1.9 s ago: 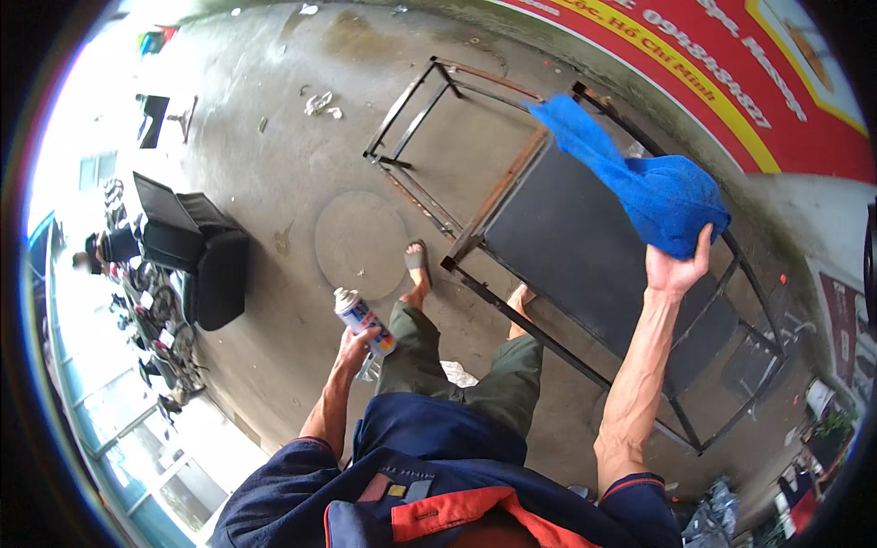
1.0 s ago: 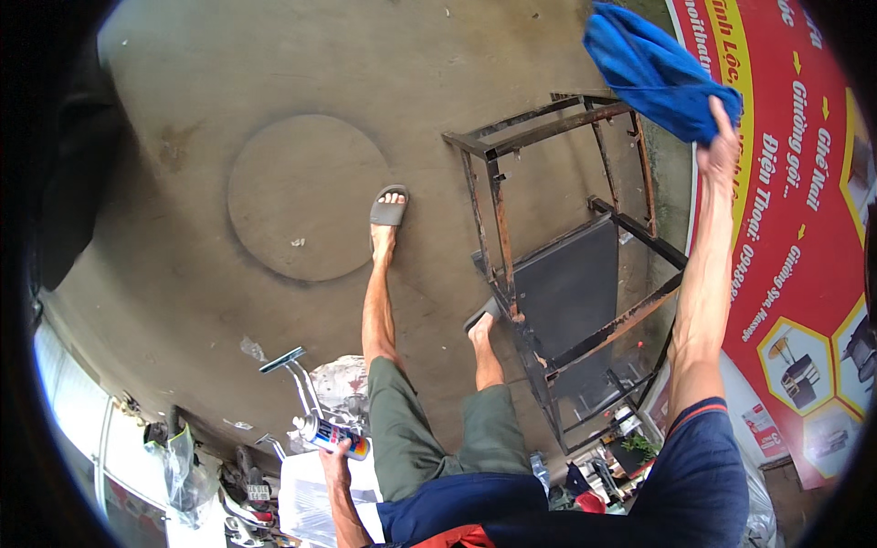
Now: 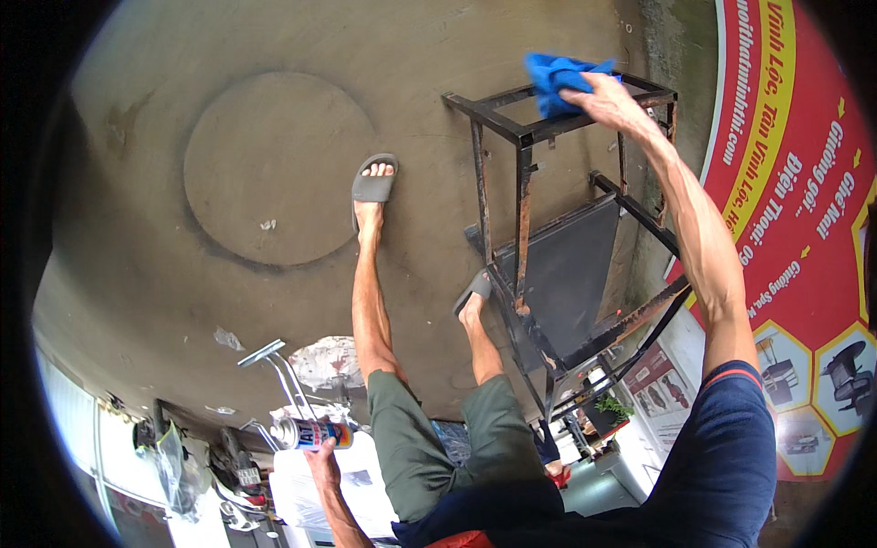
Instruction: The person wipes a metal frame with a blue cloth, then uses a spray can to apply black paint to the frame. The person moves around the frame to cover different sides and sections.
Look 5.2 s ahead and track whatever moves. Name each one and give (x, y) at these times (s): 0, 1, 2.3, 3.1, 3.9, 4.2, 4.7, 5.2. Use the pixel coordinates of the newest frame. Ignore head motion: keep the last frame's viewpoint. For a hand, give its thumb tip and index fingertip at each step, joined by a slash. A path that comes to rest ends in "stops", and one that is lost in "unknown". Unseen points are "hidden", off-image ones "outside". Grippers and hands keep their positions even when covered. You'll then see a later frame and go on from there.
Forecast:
blue cloth: (562, 82) (456, 95) (473, 265) (591, 14) (611, 43) (565, 40) (669, 71) (788, 133)
spray paint can: (312, 434) (336, 437) (323, 438) (208, 419) hidden hidden hidden hidden
left hand: (331, 443)/(312, 421) (349, 445)/(333, 424) (340, 446)/(327, 422) (243, 445)/(199, 379) unknown
right hand: (562, 95)/(563, 82) (505, 91)/(502, 89) (471, 299)/(472, 298) (600, 90)/(605, 72) (599, 56)/(596, 60) (569, 68)/(567, 75) (673, 87)/(668, 85) (788, 145)/(776, 130)

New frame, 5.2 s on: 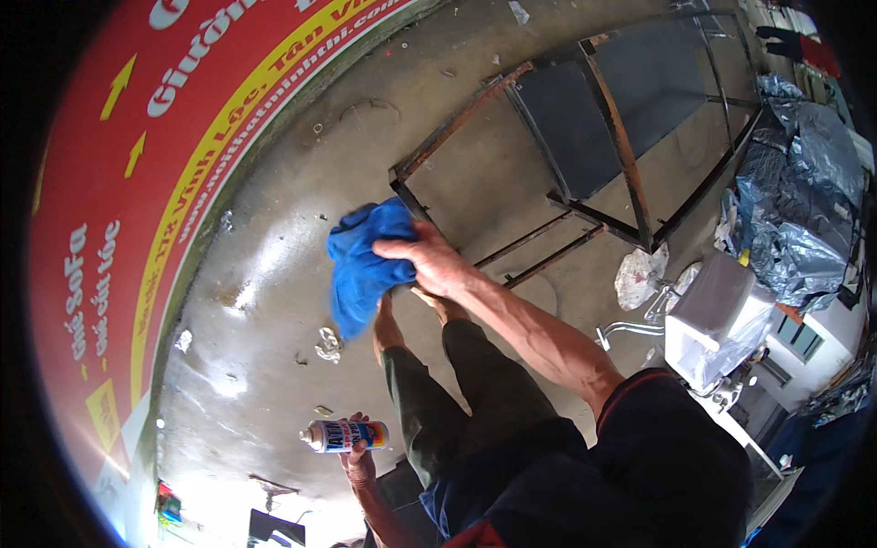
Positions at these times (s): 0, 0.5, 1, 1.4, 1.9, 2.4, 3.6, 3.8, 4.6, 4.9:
blue cloth: (367, 258) (386, 136) (568, 30) (503, 65) (490, 61) (432, 92) (531, 307) (547, 372) (606, 387) (703, 319)
spray paint can: (347, 436) (296, 400) (288, 389) (281, 383) (275, 368) (267, 331) (267, 284) (329, 335) (510, 317) (595, 279)
left hand: (365, 445)/(344, 419) (308, 411)/(301, 393) (297, 397)/(294, 385) (290, 391)/(289, 379) (281, 371)/(293, 366) (385, 157)/(385, 159) (283, 300)/(274, 259) (349, 353)/(333, 302) (515, 345)/(505, 311) (602, 297)/(592, 263)
right hand: (375, 245)/(366, 230) (388, 175)/(393, 173) (575, 33)/(579, 30) (503, 66)/(507, 65) (480, 59)/(483, 62) (409, 125)/(409, 132) (527, 326)/(523, 312) (543, 387)/(543, 377) (613, 392)/(610, 385) (705, 329)/(702, 322)

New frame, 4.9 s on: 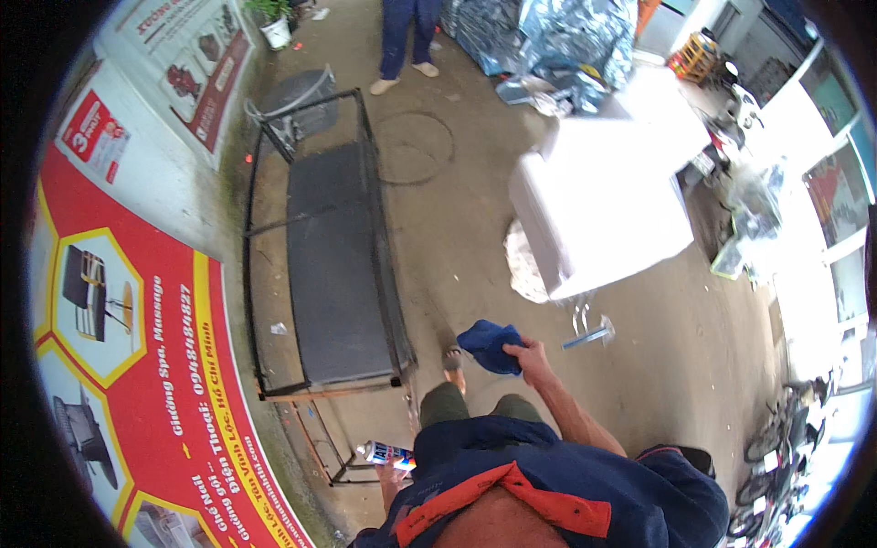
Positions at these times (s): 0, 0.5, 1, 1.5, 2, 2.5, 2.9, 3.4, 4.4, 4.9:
blue cloth: (491, 345) (467, 144) (464, 67) (408, 20) outside outside outside outside outside hidden
spray paint can: (388, 455) (362, 259) (356, 161) (331, 71) (332, 73) (302, 46) (292, 32) (310, 21) outside outside
left hand: (401, 457)/(384, 446) (372, 261)/(356, 255) (365, 156)/(351, 162) (336, 67)/(327, 74) (343, 66)/(338, 73) (304, 42)/(299, 49) (296, 28)/(290, 35) (309, 19)/(304, 26) outside outside
right hand: (504, 345)/(501, 339) (480, 147)/(480, 141) (482, 71)/(481, 68) (430, 21)/(430, 20) outside outside outside outside outside outside

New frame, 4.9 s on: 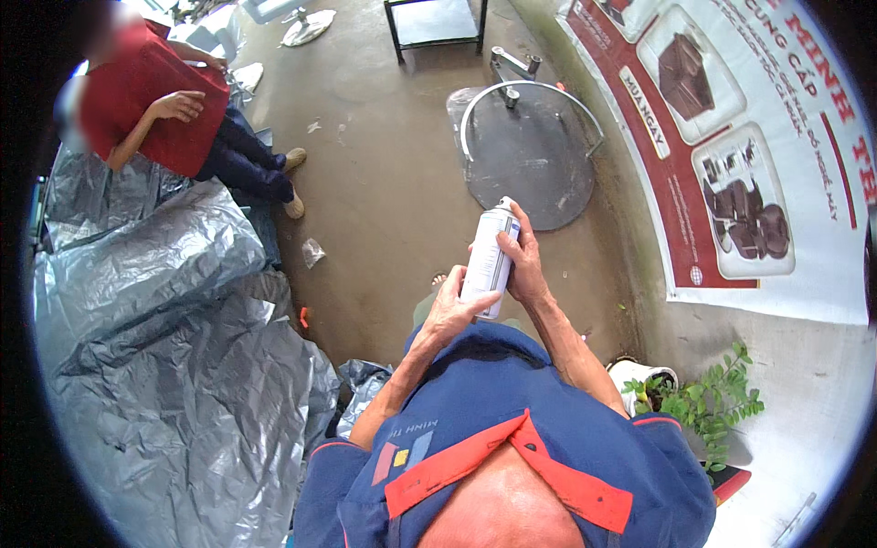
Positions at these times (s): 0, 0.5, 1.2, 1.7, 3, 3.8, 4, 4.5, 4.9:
spray paint can: (489, 260) (553, 211) (499, 112) outside (414, 24) (342, 25) (309, 31) (323, 36) (337, 31)
left hand: (493, 293)/(478, 277) (365, 262)/(364, 259) (344, 198)/(344, 204) (323, 160)/(325, 163) (305, 48)/(301, 60) outside (293, 25)/(290, 35) (276, 32)/(271, 36) (279, 32)/(277, 35)
right hand: (497, 235)/(507, 200) (543, 183)/(549, 176) (503, 94)/(508, 97) outside (411, 14)/(424, 15) (351, 15)/(352, 22) (316, 23)/(322, 30) (335, 34)/(346, 39) (345, 28)/(359, 31)

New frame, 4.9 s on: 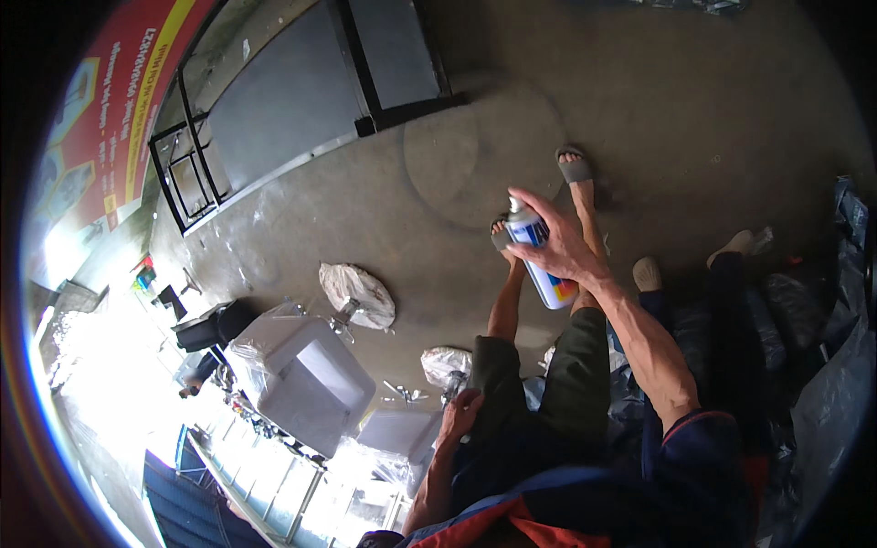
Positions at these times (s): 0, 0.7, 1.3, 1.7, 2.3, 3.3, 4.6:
spray paint can: (540, 255) (450, 149) (480, 145) (477, 153) (475, 138) (512, 121) (548, 156)
left hand: (482, 396)/(478, 391) (454, 439)/(457, 437) (496, 308)/(493, 303) (509, 226)/(504, 221) (509, 225)/(506, 219) (510, 226)/(510, 222) (506, 285)/(505, 285)
right hand: (519, 232)/(526, 181) (452, 172)/(423, 139) (466, 159)/(443, 121) (466, 170)/(441, 133) (476, 153)/(461, 119) (505, 132)/(505, 101) (532, 137)/(550, 113)

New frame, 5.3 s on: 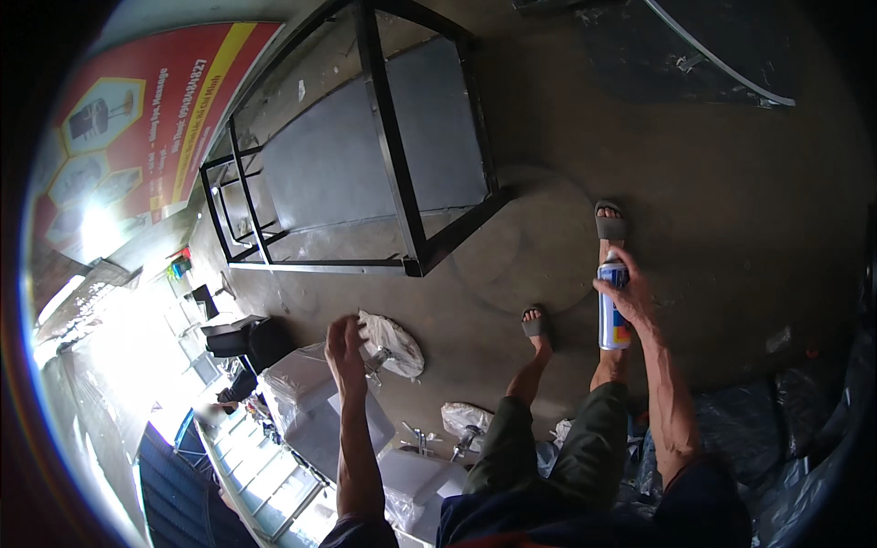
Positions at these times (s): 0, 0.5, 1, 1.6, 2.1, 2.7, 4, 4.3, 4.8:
spray paint can: (614, 303) (599, 247) (538, 165) (514, 96) (524, 100) (523, 131) (562, 204) (527, 77) (497, 29)
left hand: (353, 324)/(356, 318) (336, 124)/(347, 133) (334, 108)/(330, 124) (336, 110)/(356, 126) (339, 108)/(355, 123) (337, 104)/(357, 117) (343, 109)/(355, 124) (356, 110)/(359, 121) (365, 104)/(365, 115)
right hand: (604, 273)/(619, 247) (584, 219)/(601, 187) (521, 152)/(536, 122) (496, 84)/(508, 57) (508, 87)/(526, 62) (507, 120)/(518, 93) (546, 191)/(560, 157) (508, 81)/(518, 38) (470, 26)/outside

